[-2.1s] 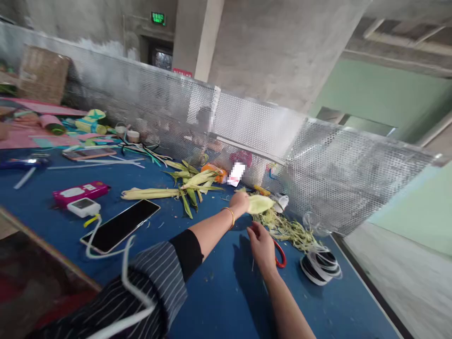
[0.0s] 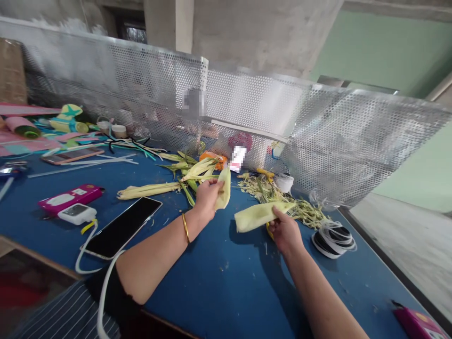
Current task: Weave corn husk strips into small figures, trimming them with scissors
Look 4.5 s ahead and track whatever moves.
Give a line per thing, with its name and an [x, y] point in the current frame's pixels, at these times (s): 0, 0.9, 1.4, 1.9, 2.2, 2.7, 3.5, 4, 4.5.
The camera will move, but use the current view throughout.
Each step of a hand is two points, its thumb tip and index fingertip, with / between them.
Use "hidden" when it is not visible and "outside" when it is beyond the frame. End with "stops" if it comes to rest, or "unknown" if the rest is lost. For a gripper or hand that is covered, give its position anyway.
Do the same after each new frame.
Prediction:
scissors with red and yellow handles: [271, 229] [271, 229] [271, 229] [271, 229] [271, 229] [275, 224] [278, 218] [281, 220] [276, 220]
broad pale green corn husk: [261, 216] [249, 229] [242, 236] [235, 238] [234, 235] [227, 224] [222, 213] [223, 216] [231, 223]
pointed pale green corn husk: [224, 186] [235, 199] stops
left hand: [223, 182]/[223, 182] [254, 223]/[252, 221] [257, 222]/[252, 225] [258, 233]/[254, 233] [260, 229]/[253, 231] [247, 214]/[244, 216] [242, 202]/[237, 207] [243, 207]/[238, 209] [243, 208]/[240, 205]
right hand: [271, 205]/[275, 212] [260, 208]/[258, 208] [263, 208]/[266, 213] [273, 204]/[275, 209] [274, 202]/[275, 212] [280, 233]/[276, 220] [274, 214]/[270, 217] [269, 216]/[267, 215] [278, 220]/[278, 213]

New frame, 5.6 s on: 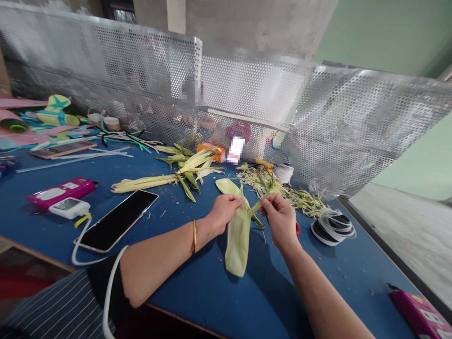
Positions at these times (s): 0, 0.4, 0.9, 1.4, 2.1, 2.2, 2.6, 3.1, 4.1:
broad pale green corn husk: [239, 235] [234, 237] [233, 219] [242, 222] [227, 200] [229, 197] [242, 209] [247, 210] [245, 214]
narrow green corn husk strip: hidden hidden hidden hidden [263, 216] [249, 232] [245, 254] stops
left hand: [248, 200]/[243, 207] [245, 199]/[241, 208] [235, 193]/[234, 201] [249, 199]/[239, 210] [228, 182]/[225, 191] [230, 181]/[228, 187] [251, 200]/[248, 205] [256, 201]/[250, 205] [256, 199]/[255, 206]
right hand: [260, 198]/[262, 205] [245, 208]/[247, 212] [245, 204]/[249, 213] [252, 202]/[256, 211] [264, 197]/[268, 208] [243, 215]/[250, 221] [244, 207]/[246, 214] [250, 203]/[251, 210] [251, 206]/[249, 208]

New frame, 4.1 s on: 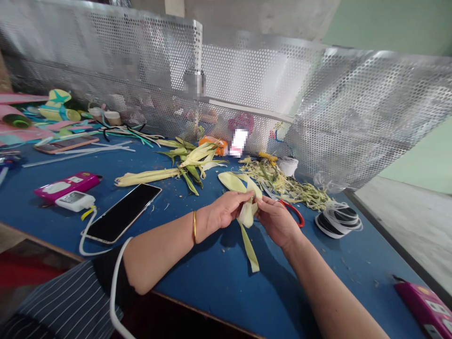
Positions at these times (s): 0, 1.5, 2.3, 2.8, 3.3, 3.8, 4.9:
broad pale green corn husk: [248, 206] [223, 189] [254, 199] [259, 201] [257, 228] [245, 236] [242, 236]
pointed pale green corn husk: [232, 183] [232, 183] [232, 183] [232, 183] [232, 183] [240, 190] [256, 179]
left hand: [259, 192]/[258, 199] [226, 183]/[227, 185] [265, 204]/[262, 202] [264, 206]/[258, 212] [247, 227]/[240, 234] [244, 225]/[242, 228] [212, 140]/[208, 159]
right hand: [255, 199]/[252, 200] [336, 178]/[335, 177] [257, 196]/[260, 204] [266, 191]/[265, 190] [275, 191]/[279, 200] [261, 204]/[260, 207] [274, 176]/[272, 178]

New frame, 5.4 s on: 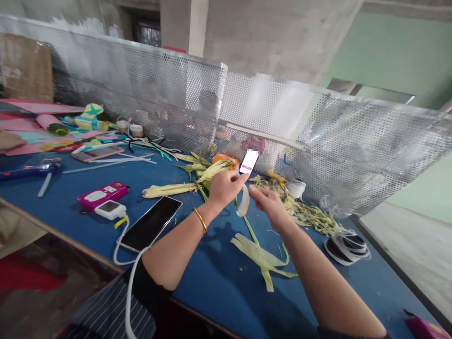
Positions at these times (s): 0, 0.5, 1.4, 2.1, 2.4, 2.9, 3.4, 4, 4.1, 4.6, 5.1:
broad pale green corn husk: [258, 254] [258, 254] [258, 254] [258, 254] [258, 254] [258, 254] [262, 247] [273, 233] [273, 222] [265, 232] [268, 236]
pointed pale green corn husk: [215, 172] [211, 192] stops
thin whitish corn husk strip: [244, 201] [284, 225] [281, 227] [272, 234] [272, 240] [258, 194] [273, 213] [276, 231] [276, 219] [272, 211] hidden
left hand: [249, 174]/[238, 189] [282, 235]/[273, 238] [274, 222]/[271, 236] [279, 238]/[265, 247] [286, 249]/[272, 256] [250, 202]/[251, 209] [263, 222]/[264, 231] [276, 233]/[267, 244] [266, 223]/[262, 231] [260, 219]/[261, 229] [272, 231]/[264, 246]
right hand: [248, 187]/[250, 199] [288, 223]/[288, 232] [312, 218]/[299, 223] [279, 237]/[276, 245] [276, 240]/[274, 249] [275, 241]/[280, 247] [280, 242]/[276, 247] [285, 232]/[283, 236] [298, 227]/[295, 227] [273, 241]/[273, 248] [277, 235]/[277, 242]

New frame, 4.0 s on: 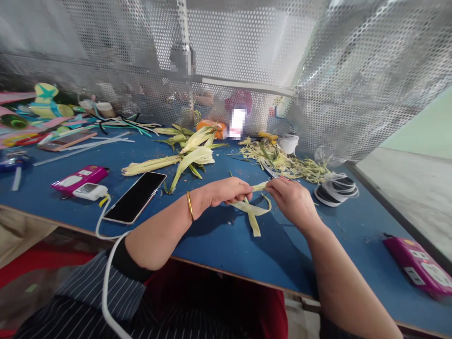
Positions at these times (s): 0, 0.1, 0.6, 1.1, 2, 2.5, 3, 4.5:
broad pale green corn husk: [256, 189] [255, 179] [248, 190] [252, 193] [241, 161] [257, 177] [258, 176] [229, 158]
narrow green corn husk strip: [253, 220] [253, 220] [253, 220] [253, 220] [256, 193] [264, 183] [267, 183] [238, 183]
thin whitish corn husk strip: [258, 186] [259, 175] [254, 168] hidden hidden hidden hidden hidden
left hand: [258, 188]/[249, 199] [249, 181]/[244, 189] [243, 178]/[244, 187] [255, 187]/[248, 203] [238, 169]/[241, 177] [253, 186]/[257, 196] [252, 184]/[253, 193] unknown
right hand: [268, 186]/[267, 191] [281, 179]/[280, 180] [257, 197]/[258, 203] [261, 191]/[262, 197] [254, 193]/[260, 200] [256, 186]/[257, 188] [262, 183]/[263, 187] [240, 201]/[243, 204]

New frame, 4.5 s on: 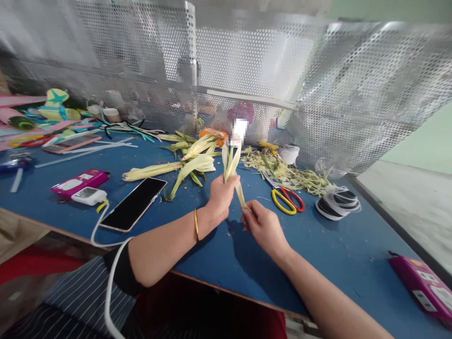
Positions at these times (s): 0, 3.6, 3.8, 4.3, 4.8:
scissors with red and yellow handles: [283, 197] [250, 210] [249, 211] [256, 207] [259, 192]
broad pale green corn husk: [231, 168] [203, 159] [203, 160] [203, 161] [206, 154]
narrow green corn husk strip: [239, 193] [228, 171] stops
right hand: [241, 211]/[243, 215] [237, 207]/[245, 199] [237, 206]/[244, 199] [246, 196]/[249, 199] [253, 188]/[256, 192]

